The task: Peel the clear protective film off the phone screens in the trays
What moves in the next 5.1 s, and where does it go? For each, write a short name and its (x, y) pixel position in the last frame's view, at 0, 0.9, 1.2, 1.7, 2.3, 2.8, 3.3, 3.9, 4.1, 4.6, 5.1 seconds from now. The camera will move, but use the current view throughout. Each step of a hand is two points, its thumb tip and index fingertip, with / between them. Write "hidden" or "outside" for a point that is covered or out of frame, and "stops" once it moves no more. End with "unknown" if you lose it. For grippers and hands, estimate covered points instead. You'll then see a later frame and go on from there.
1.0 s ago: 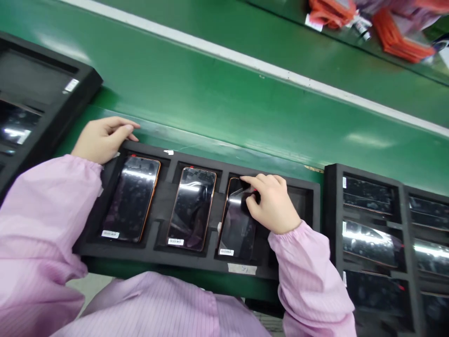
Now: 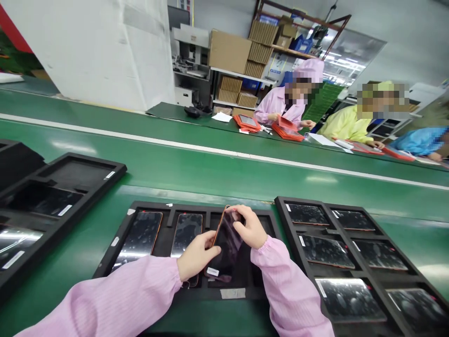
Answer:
orange-edged smartphone: (226, 245) (220, 237) (223, 236) (226, 235) (223, 240) (227, 245) stops
orange-edged smartphone: (187, 234) (187, 234) (187, 234) (187, 234) (187, 234) (187, 234) (187, 234) (187, 234) (182, 246) (181, 245) (187, 246)
left hand: (222, 250)/(227, 240) (210, 245)/(220, 225) (209, 246)/(220, 224) (210, 253)/(221, 229) (217, 248)/(224, 231) (214, 252)/(207, 221) (200, 246)/(204, 223) (196, 243)/(185, 219) (194, 241)/(188, 219) (174, 235)/(176, 218) (152, 236)/(148, 217)
right hand: (236, 221)/(225, 215) (236, 218)/(241, 229) (238, 219)/(245, 234) (238, 222)/(238, 236) (230, 220)/(224, 226) (229, 222)/(222, 227) (217, 221)/(211, 211) (226, 216)/(227, 208) (212, 244)/(217, 221) (236, 234)/(235, 216) (232, 250)/(237, 232)

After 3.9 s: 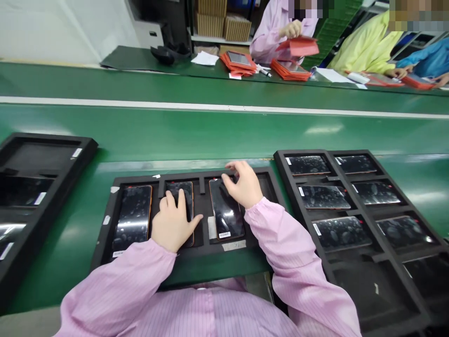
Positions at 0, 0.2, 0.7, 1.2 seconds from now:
left hand: (195, 209)/(178, 188) (192, 207)/(182, 187) (168, 206)/(168, 188) (147, 209)/(139, 192)
right hand: (222, 179)/(223, 170) (211, 208)/(214, 185) (234, 195)/(232, 178) (232, 210)/(236, 193)

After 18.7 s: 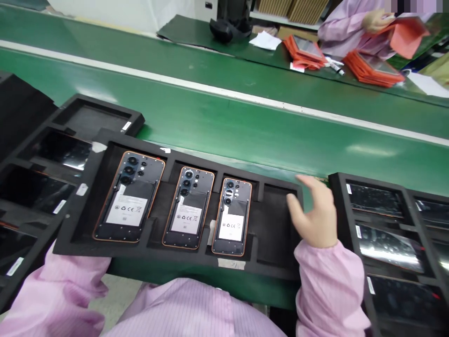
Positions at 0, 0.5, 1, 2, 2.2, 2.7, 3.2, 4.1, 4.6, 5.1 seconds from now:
orange-edged smartphone: (232, 216) (232, 216) (232, 216) (236, 215) (207, 215) (205, 211) (213, 212) (248, 283) (204, 203) (206, 232)
orange-edged smartphone: (189, 208) (189, 208) (189, 208) (189, 208) (189, 208) (194, 224) (199, 214) (236, 289) (189, 209) (187, 239)
orange-edged smartphone: (130, 197) (130, 197) (130, 197) (163, 207) (156, 207) (129, 223) (165, 222) (223, 260) (189, 200) (192, 229)
black foam tray: hidden hidden (207, 206) (237, 211) stops
right hand: (287, 196)/(291, 179) (246, 196)/(236, 182) (253, 194)/(247, 181) (228, 191)/(251, 171) (204, 194)/(227, 178) (197, 199)/(224, 172) (210, 184)/(231, 147) (231, 204)/(218, 215) (220, 208)/(224, 186) (198, 234)/(208, 186)

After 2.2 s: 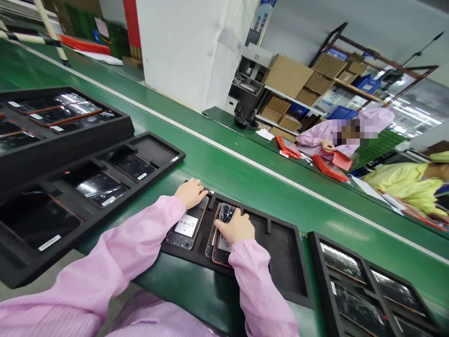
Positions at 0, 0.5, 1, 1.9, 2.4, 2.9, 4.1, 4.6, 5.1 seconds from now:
orange-edged smartphone: (226, 235) (223, 233) (243, 225) (262, 269) (243, 217) (241, 233) (246, 240) stops
orange-edged smartphone: (213, 234) (215, 240) (236, 224) (258, 264) (239, 215) (237, 231) (242, 237) (243, 237) (240, 240)
orange-edged smartphone: (188, 221) (198, 219) (221, 222) (246, 256) (232, 215) (230, 233) (235, 240) stops
left hand: (208, 192)/(204, 197) (210, 203)/(220, 202) (235, 181)/(238, 188) (232, 309)/(262, 245) (245, 248)/(238, 190) (242, 274)/(243, 211) (245, 284)/(249, 220) (245, 276)/(248, 221) (246, 272)/(248, 220)
right hand: (219, 221)/(236, 214) (211, 226)/(234, 209) (233, 212)/(247, 193) (246, 228)/(234, 236) (234, 232)/(236, 218) (217, 249)/(230, 214) unknown

